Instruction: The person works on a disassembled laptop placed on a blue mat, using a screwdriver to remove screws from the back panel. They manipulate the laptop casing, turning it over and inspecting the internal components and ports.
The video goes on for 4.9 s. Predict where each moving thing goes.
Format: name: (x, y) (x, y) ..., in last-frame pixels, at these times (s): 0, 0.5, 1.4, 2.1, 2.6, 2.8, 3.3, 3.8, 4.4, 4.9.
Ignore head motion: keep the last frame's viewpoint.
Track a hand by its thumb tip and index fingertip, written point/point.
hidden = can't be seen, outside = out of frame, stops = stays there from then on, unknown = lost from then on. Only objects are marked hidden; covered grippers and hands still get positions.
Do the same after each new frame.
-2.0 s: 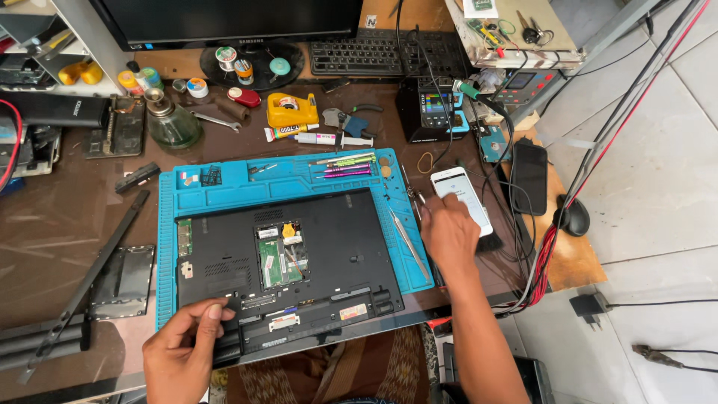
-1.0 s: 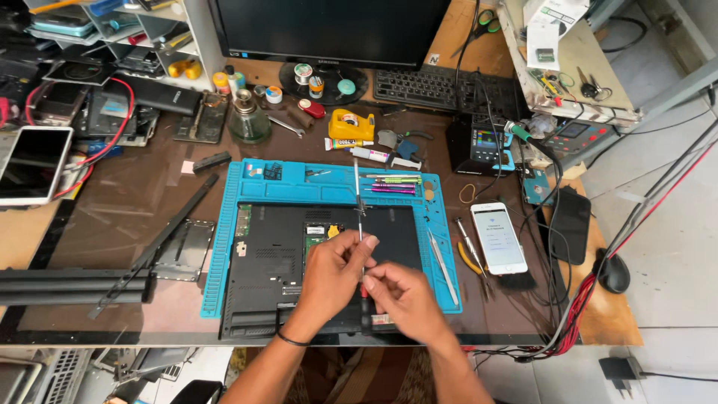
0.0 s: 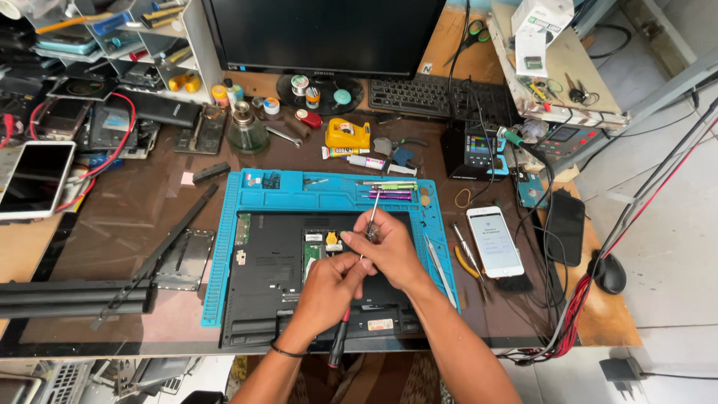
screwdriver with red and black handle: (355, 281) (346, 282) (346, 274) (335, 284) (257, 281) (255, 280) (246, 283) stops
left hand: (367, 263)/(373, 278) (359, 256)/(370, 271) (356, 241)/(366, 256) (348, 235)/(360, 247) (262, 252)/(279, 264) (255, 258)/(274, 268) (242, 260)/(263, 267) stops
right hand: (344, 234)/(358, 235) (360, 223)/(350, 227) (371, 211)/(367, 239) (360, 211)/(356, 234) (333, 180)/(349, 183) (335, 180)/(340, 178) (330, 185)/(334, 180) (340, 180)/(323, 178) (350, 180)/(328, 184) (353, 177)/(336, 177)

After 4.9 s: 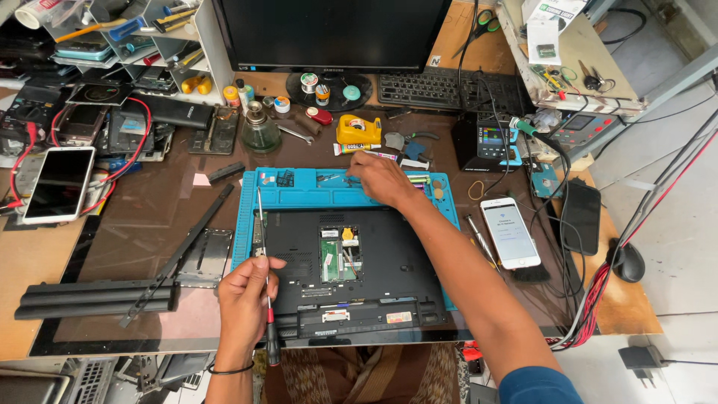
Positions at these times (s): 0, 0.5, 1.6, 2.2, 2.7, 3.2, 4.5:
screwdriver with red and black handle: (267, 279) (268, 279) (508, 285) (479, 271) (468, 262) stops
left hand: (261, 259)/(283, 265) (263, 259)/(283, 264) (359, 251)/(364, 244) (273, 270)/(265, 240) (268, 267)/(269, 249) (275, 308)/(255, 271) (301, 331)/(240, 325)
right hand: (366, 172)/(349, 173) (374, 183)/(352, 180) (508, 297)/(510, 289) (474, 284)/(463, 272) (467, 284)/(463, 268) (461, 289)/(459, 265) (430, 325)/(434, 302)

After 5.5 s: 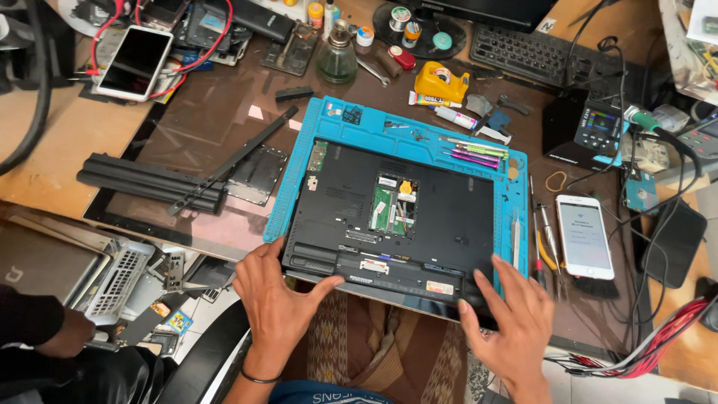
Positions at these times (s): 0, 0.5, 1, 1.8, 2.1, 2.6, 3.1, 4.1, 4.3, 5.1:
left hand: (341, 279)/(279, 240) (341, 276)/(277, 249) (338, 268)/(278, 255) (336, 272)/(278, 257) (335, 272)/(283, 265) (337, 272)/(273, 258) (337, 270)/(284, 267) (317, 199)/(299, 174) (314, 184)/(302, 168) (312, 182)/(306, 161)
right hand: (463, 300)/(474, 275) (335, 272)/(279, 250) (328, 278)/(275, 254) (271, 252)/(284, 249) (265, 252)/(280, 240) (263, 252)/(283, 244) (268, 245)/(288, 237) (490, 217)/(495, 204) (486, 216)/(493, 219) (493, 218)/(499, 206)

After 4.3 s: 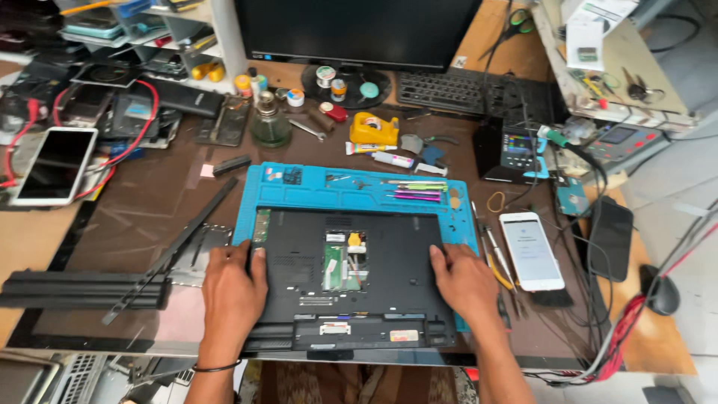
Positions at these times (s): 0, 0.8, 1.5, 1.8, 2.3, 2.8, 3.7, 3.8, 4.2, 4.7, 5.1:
black laptop: (347, 279) (344, 277) (360, 255) (359, 265) (367, 265) (365, 261) (364, 264) (363, 265) (360, 274) stops
left hand: (259, 254)/(246, 239) (255, 255)/(248, 233) (234, 250)/(226, 236) (215, 253)/(213, 244) (227, 210)/(220, 196) (222, 206)/(217, 191) (219, 216)/(214, 200) (218, 216)/(214, 201) (195, 231)/(214, 208) (196, 230)/(213, 206) (203, 228)/(216, 200)
right hand: (435, 251)/(443, 250) (440, 253)/(445, 239) (501, 269)/(504, 251) (507, 279)/(525, 255) (528, 239)/(519, 225) (458, 225)/(444, 216) (423, 234)/(437, 230) (416, 233)/(430, 228) (371, 242)/(383, 230) (298, 233)/(303, 219) (302, 231)/(303, 215)

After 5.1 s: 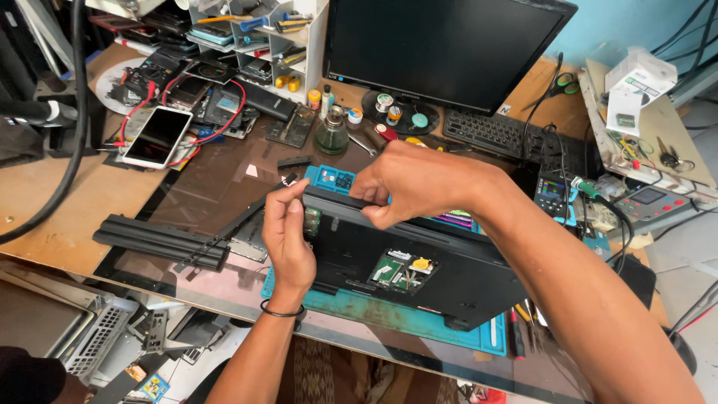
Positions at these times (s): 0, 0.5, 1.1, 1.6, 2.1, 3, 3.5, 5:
black laptop: (406, 264) (406, 260) (404, 265) (402, 266) (402, 268) (417, 273) (416, 274) (408, 283)
left hand: (292, 202)/(305, 182) (295, 205)/(303, 186) (293, 207)/(296, 188) (296, 216)/(291, 200) (298, 225)/(292, 217) (291, 228)/(299, 226) (289, 230)/(298, 230) (300, 230)/(305, 213)
right hand: (370, 218)/(370, 207) (357, 208)/(369, 207) (326, 196)/(328, 194) (310, 201)/(330, 196) (332, 214)/(323, 201) (468, 261)/(486, 260) (504, 274)/(524, 276) (563, 309)/(539, 290)

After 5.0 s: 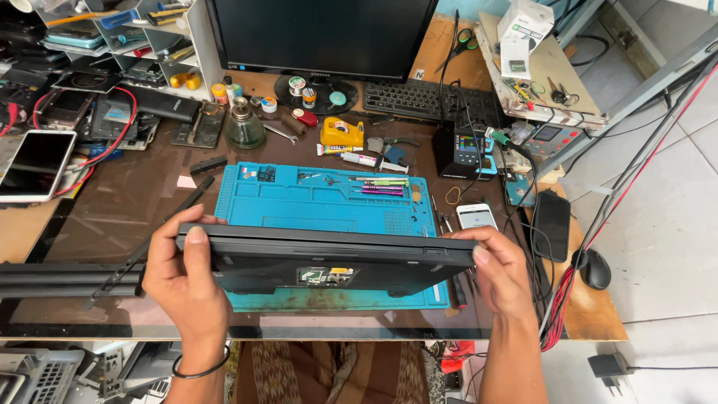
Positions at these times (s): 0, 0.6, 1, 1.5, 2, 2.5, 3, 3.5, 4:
left hand: (195, 232)/(199, 212) (206, 241)/(164, 207) (199, 245)/(173, 248) (200, 246)/(169, 253) (199, 247)/(173, 256) (200, 255)/(198, 245) (196, 279)/(192, 298) (195, 302)/(190, 309) (185, 307)/(191, 287)
right hand: (476, 252)/(457, 239) (467, 255)/(442, 246) (429, 262)/(399, 247) (425, 253)/(401, 248) (448, 282)/(448, 264) (448, 272)/(440, 253) (439, 227)/(421, 219) (410, 154)/(405, 155) (419, 210)/(422, 196)

